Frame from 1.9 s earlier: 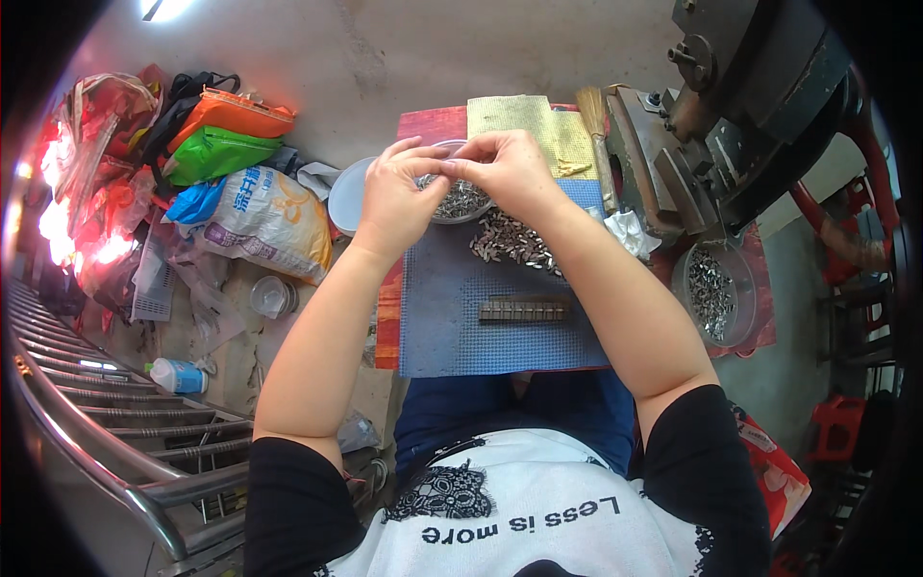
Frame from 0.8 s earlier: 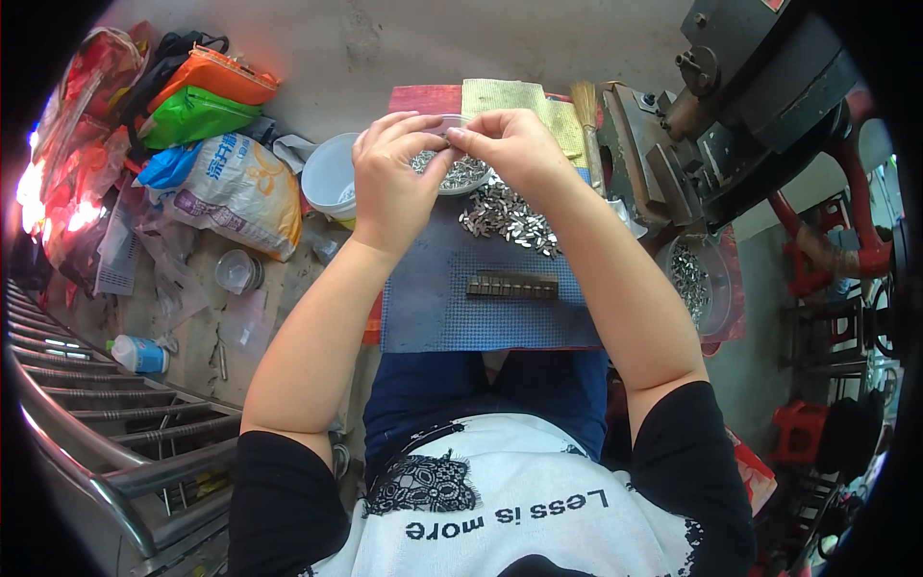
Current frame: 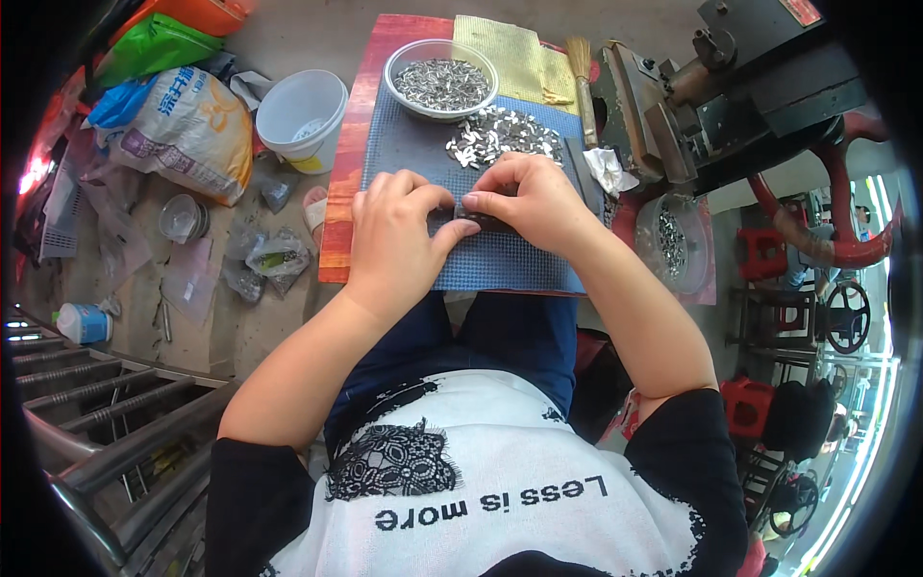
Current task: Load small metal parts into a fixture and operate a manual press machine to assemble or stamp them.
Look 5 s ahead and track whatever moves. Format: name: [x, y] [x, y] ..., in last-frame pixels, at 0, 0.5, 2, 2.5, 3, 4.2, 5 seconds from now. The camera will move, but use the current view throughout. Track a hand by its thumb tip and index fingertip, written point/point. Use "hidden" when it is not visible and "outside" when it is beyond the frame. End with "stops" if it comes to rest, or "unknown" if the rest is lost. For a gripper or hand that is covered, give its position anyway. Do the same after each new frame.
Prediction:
slotted metal fixture bar: [469, 215] [469, 217] [495, 220] [505, 222] [490, 222] [504, 222] [490, 228]
flat gray metal cover plate: [581, 170] [581, 170] [581, 170] [581, 170] [581, 170] [586, 164] [497, 216]
right hand: [466, 207]/[477, 202] [473, 210]/[480, 203] [520, 217]/[528, 212] [540, 187]/[544, 185] [478, 206]/[482, 199] [579, 183]/[593, 184] [518, 238]/[513, 214]

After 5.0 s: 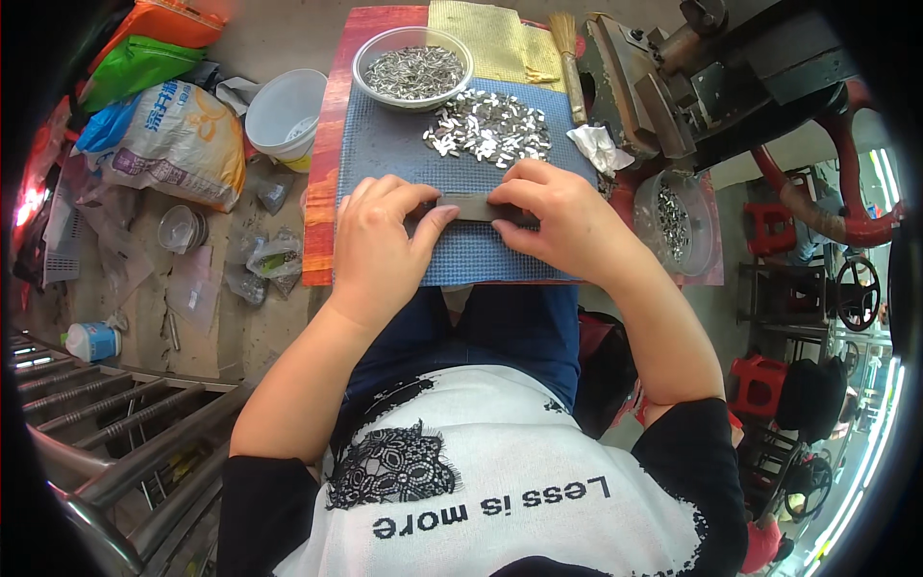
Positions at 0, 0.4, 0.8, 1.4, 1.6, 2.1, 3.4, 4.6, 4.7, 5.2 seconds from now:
slotted metal fixture bar: [473, 216] [495, 219] [659, 110] [642, 121] [648, 118] [647, 109] [649, 119] [687, 197] [683, 194] [703, 214]
flat gray metal cover plate: [473, 205] [508, 200] [686, 103] [668, 118] [676, 115] [669, 105] [670, 115] [677, 171] [659, 168] [575, 155]
red press handwheel: [825, 169] [825, 169] [825, 169] [825, 169] [825, 169] [837, 153] [839, 146] [831, 164] stops
left hand: [448, 207]/[432, 202] [469, 216]/[457, 188] [661, 170]/[637, 51] [657, 164]/[632, 57] [656, 164]/[631, 53] [655, 151]/[612, 32] [657, 166]/[622, 44] [642, 222]/[679, 107] [599, 205]/[603, 84] [560, 180]/[558, 95]
right hand: [505, 225]/[497, 200] [532, 230]/[532, 206] [677, 125]/[687, 126] [663, 108]/[658, 116] [701, 118]/[703, 125] [847, 207]/[871, 232] [828, 207]/[841, 224] [690, 209]/[697, 203] [689, 199]/[693, 192] [710, 194]/[690, 191]

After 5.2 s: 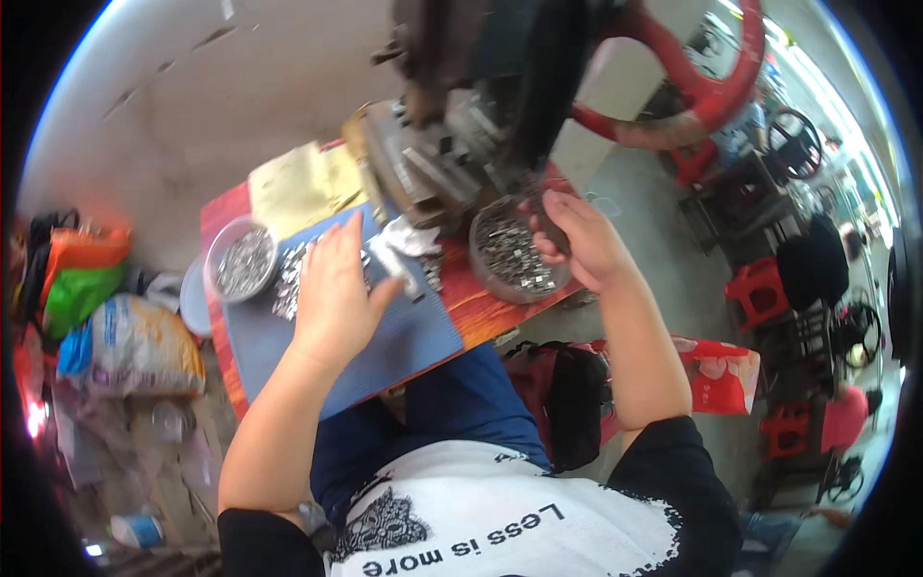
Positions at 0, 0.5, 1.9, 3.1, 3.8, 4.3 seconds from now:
slotted metal fixture bar: [549, 224] [347, 336] [341, 346] stops
left hand: [392, 284]/[352, 215] [330, 335]/[316, 321] [314, 310]/[310, 307] [311, 358]/[304, 351] [321, 327]/[321, 317] [339, 301]/[335, 292]
right hand: [540, 203]/[524, 212] [358, 325]/[358, 306] [336, 309]/[335, 296] [370, 315]/[371, 306] [360, 292]/[353, 288] [370, 338]/[368, 327]

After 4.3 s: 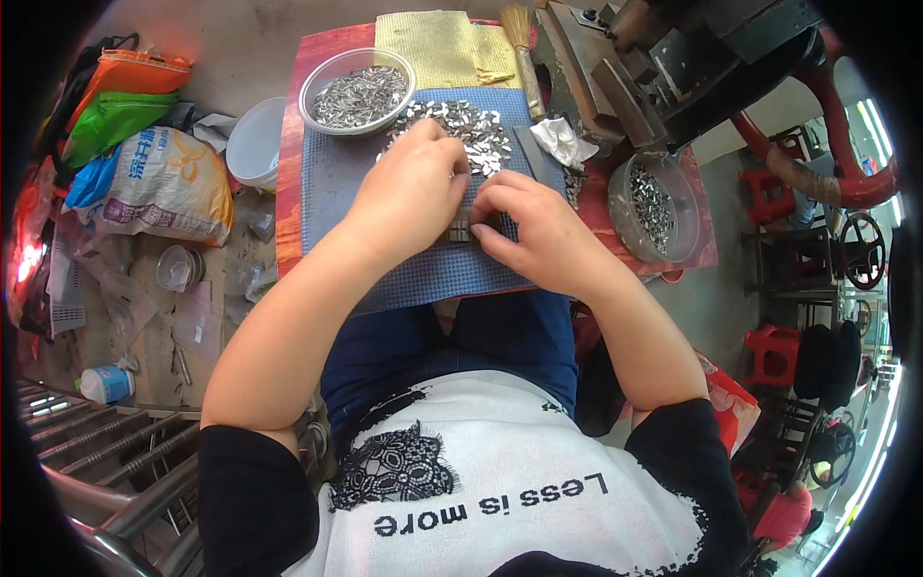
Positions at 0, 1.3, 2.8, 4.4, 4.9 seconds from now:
left hand: [453, 179]/[449, 168] [469, 168]/[466, 159] [448, 178]/[448, 166] [339, 124]/[329, 102] [372, 103]/[372, 91]
right hand: [481, 232]/[482, 218] [497, 210]/[502, 197] [499, 174]/[507, 166] [490, 229]/[485, 199] [384, 60]/[393, 58]

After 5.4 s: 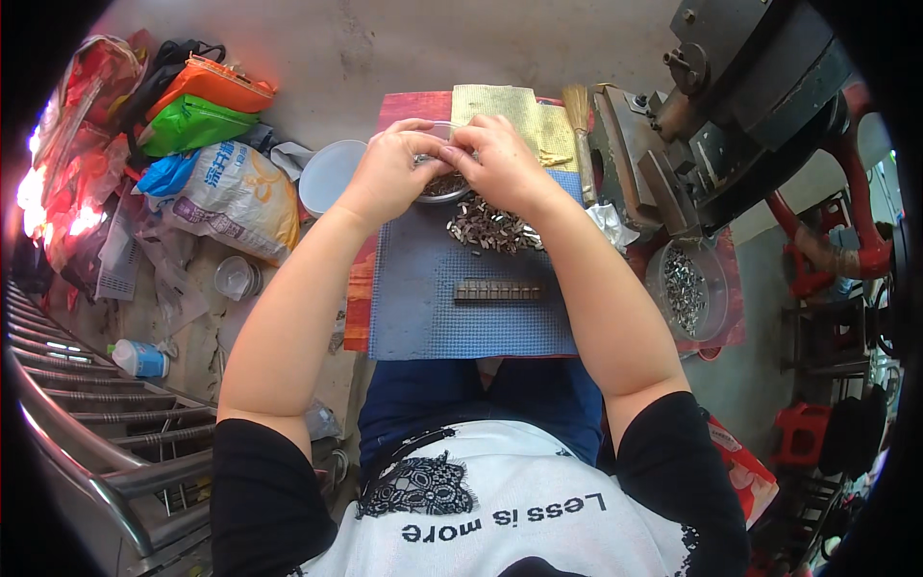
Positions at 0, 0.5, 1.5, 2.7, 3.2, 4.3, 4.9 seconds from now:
slotted metal fixture bar: [498, 291] [498, 291] [498, 291] [478, 289] [489, 289] [487, 289] [500, 290]
left hand: [442, 164]/[448, 153] [441, 162]/[447, 149] [441, 159]/[424, 146] [474, 296]/[457, 286] stops
right hand: [444, 154]/[452, 157] [438, 141]/[451, 151] [445, 142]/[452, 150] [488, 282]/[494, 272] [503, 283]/[513, 271] [495, 284]/[510, 272] [529, 287]/[535, 275]

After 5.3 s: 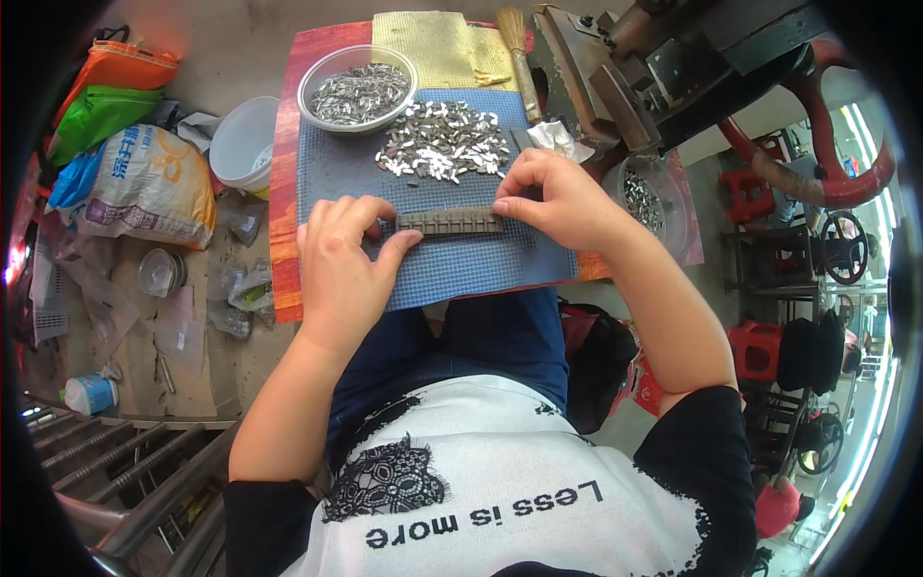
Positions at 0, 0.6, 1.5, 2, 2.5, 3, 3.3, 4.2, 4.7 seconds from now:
slotted metal fixture bar: [448, 222] [450, 225] [449, 224] [449, 224] [438, 231] [472, 228] [623, 110] [622, 113] [616, 94]
flat gray metal cover plate: [522, 140] [522, 140] [498, 169] [485, 184] [437, 220] [476, 215] [633, 100] [630, 109] [624, 90]
left hand: [412, 235]/[388, 225] [413, 238]/[389, 228] [409, 237]/[387, 227] [399, 224]/[390, 216] [403, 221]/[395, 218] [434, 229]/[421, 199] [612, 163]/[573, 42] [636, 158]/[589, 39] [628, 132]/[572, 13]
right hand: [494, 213]/[498, 200] [487, 206]/[490, 201] [456, 143]/[465, 134] [510, 205]/[515, 187] [475, 233]/[468, 210] [499, 237]/[497, 212] [644, 111]/[657, 108] [720, 107]/[727, 121] [837, 166]/[851, 180]

